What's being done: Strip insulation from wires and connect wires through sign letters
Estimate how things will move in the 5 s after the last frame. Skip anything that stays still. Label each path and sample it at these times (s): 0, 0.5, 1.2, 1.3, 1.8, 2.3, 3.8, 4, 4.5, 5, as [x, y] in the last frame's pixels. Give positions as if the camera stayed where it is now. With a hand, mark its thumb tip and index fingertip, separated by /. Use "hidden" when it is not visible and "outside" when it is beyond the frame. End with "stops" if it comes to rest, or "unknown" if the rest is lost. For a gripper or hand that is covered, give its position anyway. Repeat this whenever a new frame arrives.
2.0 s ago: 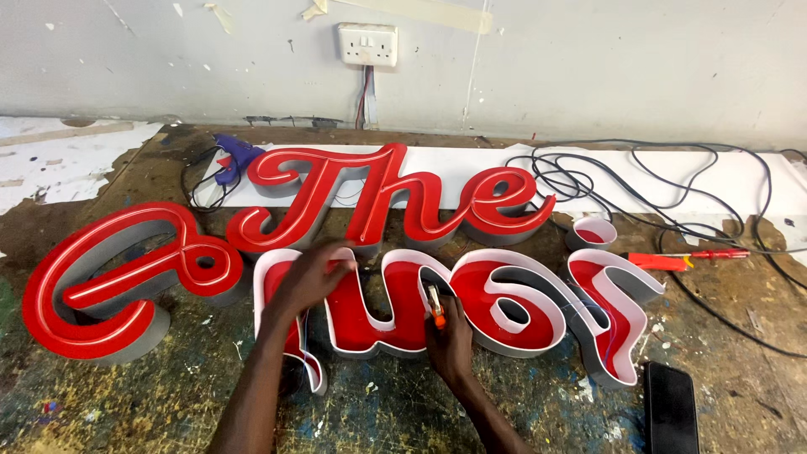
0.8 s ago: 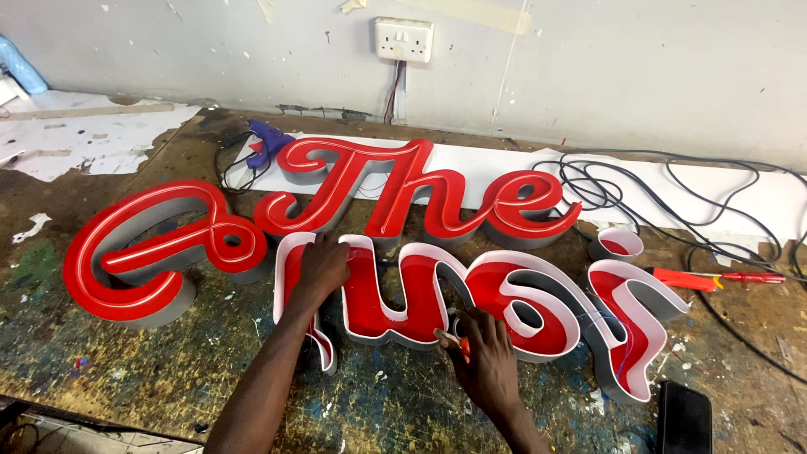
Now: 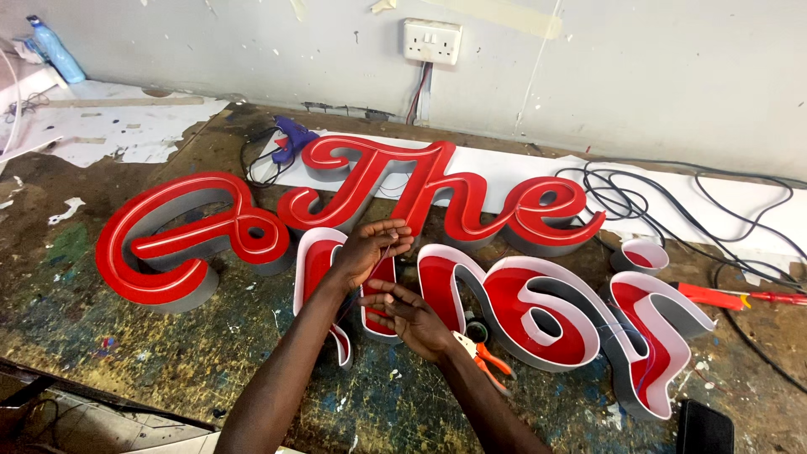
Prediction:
thin blue wire: [382, 262] [393, 257] [419, 256] [433, 262] [416, 298] [402, 309] [411, 307] [412, 308] [417, 311] [429, 279]
left hand: [398, 237]/[406, 223] [384, 226]/[391, 209] [362, 236]/[364, 239] [365, 262]/[370, 259] [392, 317]/[398, 312] [374, 286]/[373, 256] [390, 294]/[392, 278] [390, 297]/[385, 287] [408, 317]/[393, 323] [421, 284]/[432, 274]
right hand: [383, 298]/[369, 281] [397, 281]/[383, 276] [508, 258]/[499, 262] [521, 258]/[516, 261] [444, 306]/[428, 276] [434, 324]/[419, 325] [440, 288]/[440, 287] stops

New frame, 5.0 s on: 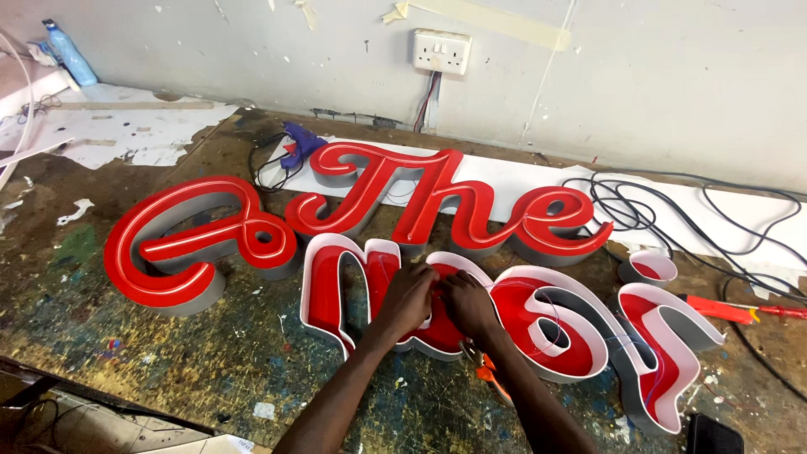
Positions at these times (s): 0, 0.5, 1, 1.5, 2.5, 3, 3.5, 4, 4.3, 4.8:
thin blue wire: [435, 288] [442, 273] [474, 274] [475, 274] [498, 288] [500, 289] [511, 277] [510, 277] [522, 275] [548, 276]
left hand: [427, 293]/[438, 283] [438, 290]/[437, 282] [445, 282]/[439, 274] [448, 270]/[442, 270] [451, 275]/[449, 268] [448, 280]/[450, 272] [438, 309]/[442, 302] [450, 287]/[451, 277] [484, 280]/[493, 274] [525, 312]/[526, 301]
right hand: [443, 297]/[441, 293] [442, 285]/[441, 288] [507, 292]/[498, 278] [503, 292]/[495, 284] [542, 313]/[532, 313] [547, 284]/[536, 283] [564, 266]/[555, 260] [565, 268]/[559, 262] [567, 271]/[563, 265] [569, 272]/[566, 264]

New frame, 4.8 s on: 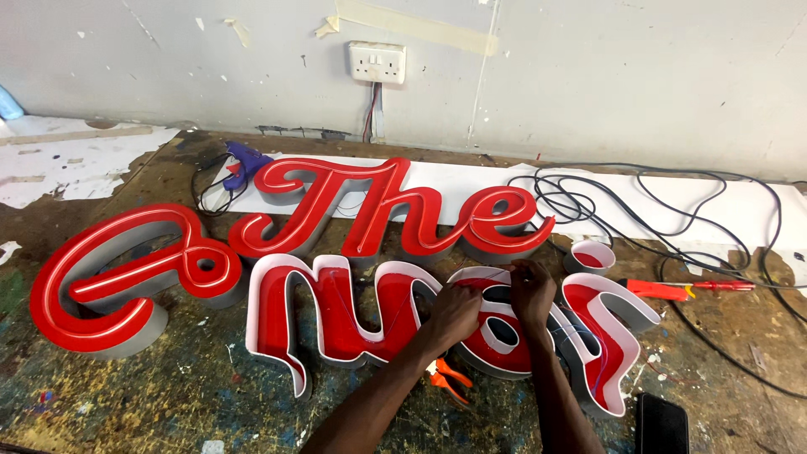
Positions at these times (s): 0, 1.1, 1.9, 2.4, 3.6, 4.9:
thin blue wire: [496, 275] [500, 283] [502, 289] [523, 300] [566, 241] [593, 334]
long black cable: [588, 207] [588, 207] [588, 207] [588, 207] [588, 207] [601, 148]
left hand: [477, 313]/[478, 301] [465, 310]/[468, 299] [457, 295]/[468, 283] [500, 303]/[504, 287] [545, 242]/[548, 241] [569, 166]/[560, 138]
right hand: [514, 269]/[511, 262] [526, 282]/[523, 279] [539, 296]/[532, 289] [541, 304]/[535, 297] [547, 249]/[543, 234] [603, 153]/[612, 142]

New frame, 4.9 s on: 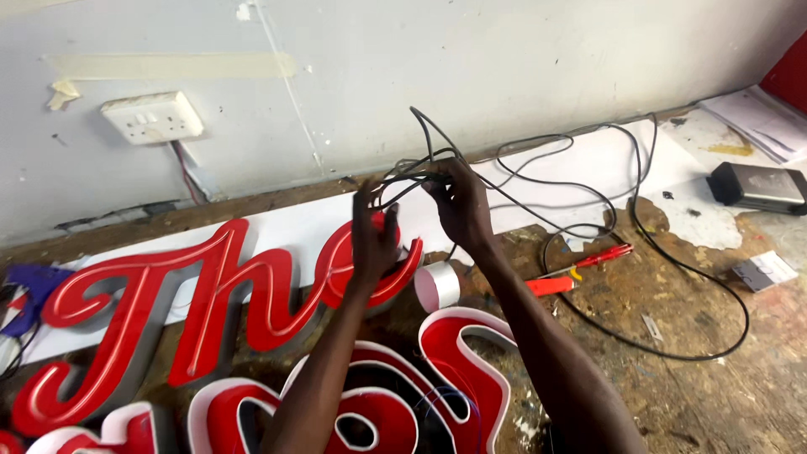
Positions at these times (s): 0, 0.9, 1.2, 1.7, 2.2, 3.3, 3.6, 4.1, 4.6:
long black cable: [422, 174] [340, 331] [279, 316] [330, 296] [365, 371] [370, 363] [352, 335] [330, 364] [317, 369]
left hand: [393, 207]/[372, 179] [314, 304]/[363, 299] [234, 293]/[268, 296] [279, 278]/[301, 278] [386, 401]/[384, 350] [355, 405]/[375, 402] [318, 289]/[327, 281] [292, 364]/[302, 352] [327, 339]/[323, 341]
right hand: [423, 183]/[427, 169] [357, 411]/[361, 390] [373, 395]/[370, 360] [407, 383]/[398, 380] outside [493, 305]/[484, 306] [444, 343]/[434, 329] [350, 405]/[347, 374] outside/[260, 432]

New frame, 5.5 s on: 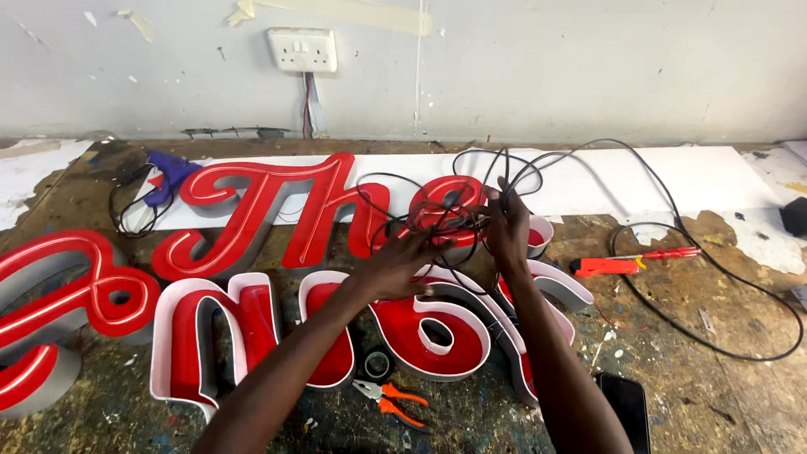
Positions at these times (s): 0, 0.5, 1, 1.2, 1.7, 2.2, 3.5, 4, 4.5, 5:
long black cable: [467, 214] [469, 201] [442, 171] [434, 172] [434, 182] [433, 189] [484, 176] [471, 181] [449, 184] [435, 187]
orange utility knife: [607, 266] [607, 266] [607, 266] [607, 266] [607, 266] [607, 266] [621, 248] [513, 283] [478, 304] [468, 312]
left hand: [435, 294]/[450, 245] [428, 248]/[430, 233] [416, 197]/[402, 166] [413, 174]/[441, 179] [433, 244]/[439, 247] [446, 288]/[468, 267] [534, 262]/[552, 256] [460, 277]/[471, 271] [433, 283]/[445, 273] [438, 281]/[449, 283]
right hand: [492, 191]/[498, 178] [552, 182]/[544, 164] [465, 235]/[463, 210] [445, 258]/[433, 245] [471, 258]/[461, 239] [470, 276]/[461, 279] [590, 254]/[605, 245] [518, 307]/[522, 265] [476, 318]/[476, 299] [466, 336]/[478, 308]

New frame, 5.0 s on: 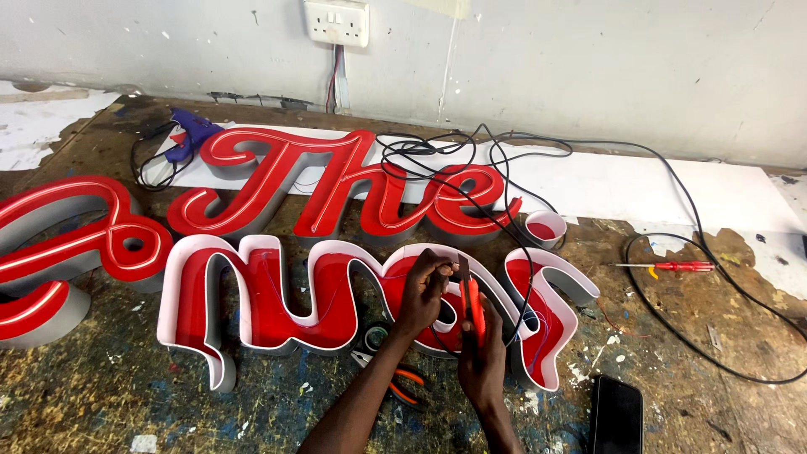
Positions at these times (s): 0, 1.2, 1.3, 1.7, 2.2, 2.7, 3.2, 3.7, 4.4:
long black cable: [454, 170] [457, 165] [457, 167] [456, 168] [463, 176] stops
orange utility knife: [472, 300] [496, 283] [499, 282] [514, 282] [526, 304] [515, 335] [517, 365] [517, 369] [516, 418]
left hand: [445, 266]/[456, 269] [467, 289]/[471, 286] [466, 290]/[470, 287] [472, 315]/[481, 297] [489, 336]/[495, 332] [480, 365]/[485, 355] [485, 401]/[491, 383] [469, 385]/[477, 384] [447, 376]/[464, 386]
right hand: [466, 324]/[481, 298] [472, 293]/[482, 287] [473, 295]/[483, 289] [487, 300]/[496, 291] [503, 323]/[516, 307] [493, 347]/[504, 334] [495, 383]/[501, 375] [494, 384]/[499, 374] [514, 437]/[512, 409]

